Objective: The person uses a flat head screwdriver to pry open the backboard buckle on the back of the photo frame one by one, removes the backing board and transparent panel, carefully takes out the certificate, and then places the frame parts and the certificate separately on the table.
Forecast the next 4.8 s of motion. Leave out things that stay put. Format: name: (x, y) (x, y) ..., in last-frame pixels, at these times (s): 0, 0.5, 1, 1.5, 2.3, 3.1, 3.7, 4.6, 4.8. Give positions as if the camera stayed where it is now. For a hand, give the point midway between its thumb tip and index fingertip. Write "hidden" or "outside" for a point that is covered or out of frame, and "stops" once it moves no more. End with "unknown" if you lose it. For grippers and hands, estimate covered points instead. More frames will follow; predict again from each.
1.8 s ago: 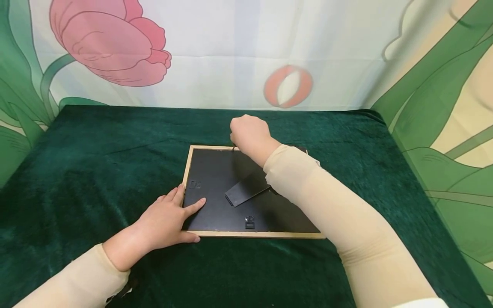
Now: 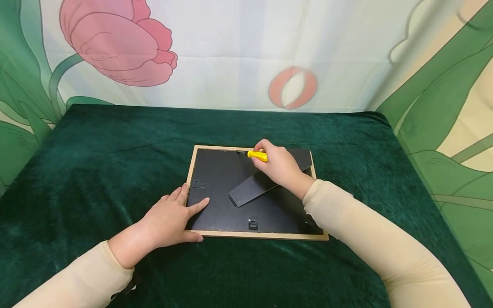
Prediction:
yellow-handled flat head screwdriver: (251, 154) (251, 153) (251, 144) (253, 140) (304, 149) (329, 169) (316, 165) (306, 168) (305, 167)
right hand: (253, 155) (252, 154) (250, 144) (254, 138) (302, 149) (325, 169) (309, 170) (301, 172) (299, 172)

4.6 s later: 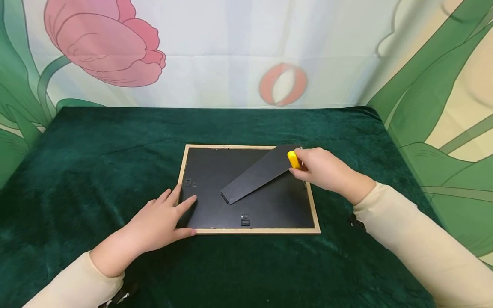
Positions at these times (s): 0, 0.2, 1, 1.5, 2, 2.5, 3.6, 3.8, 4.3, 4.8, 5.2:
yellow-handled flat head screwdriver: (296, 164) (295, 163) (291, 162) (289, 159) (286, 162) (290, 160) (310, 161) (312, 159) (303, 156) (288, 159) (285, 162)
right hand: (291, 168) (290, 168) (285, 168) (282, 162) (281, 168) (284, 161) (300, 162) (302, 161) (294, 157) (284, 165) (283, 169)

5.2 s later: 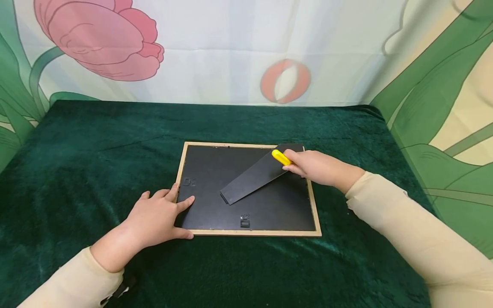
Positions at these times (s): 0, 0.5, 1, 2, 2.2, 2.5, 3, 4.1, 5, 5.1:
yellow-handled flat head screwdriver: (287, 162) (312, 154) (317, 145) (325, 142) (329, 141) (333, 139) (336, 140) (340, 137) (351, 195) (346, 204)
left hand: (199, 212) (198, 212) (197, 212) (218, 204) (235, 199) (243, 191) (243, 187) (243, 189) (225, 199) (218, 197)
right hand: (285, 169) (301, 160) (306, 149) (311, 139) (312, 139) (315, 136) (316, 136) (320, 135) (333, 185) (329, 192)

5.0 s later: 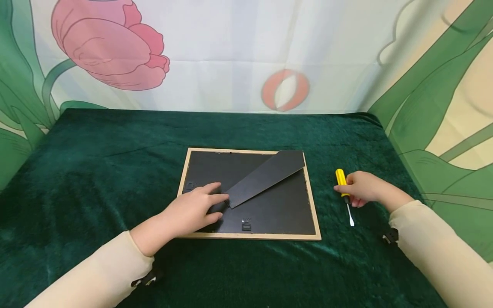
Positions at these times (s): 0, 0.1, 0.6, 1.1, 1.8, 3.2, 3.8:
yellow-handled flat head screwdriver: (344, 194) (340, 202) (330, 223) (327, 233) stops
left hand: (227, 202) (220, 201) (193, 198) (185, 206) (186, 208) (188, 209) unknown
right hand: (333, 189) (328, 196) (319, 216) (311, 199) (256, 180) (253, 181) unknown

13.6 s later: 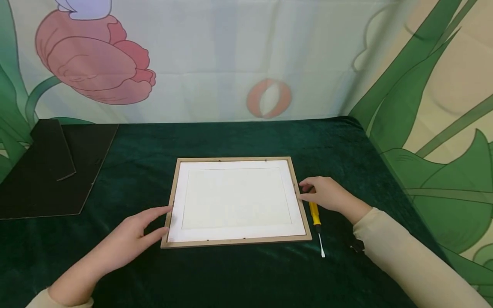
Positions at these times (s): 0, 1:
left hand: (178, 214) (202, 232)

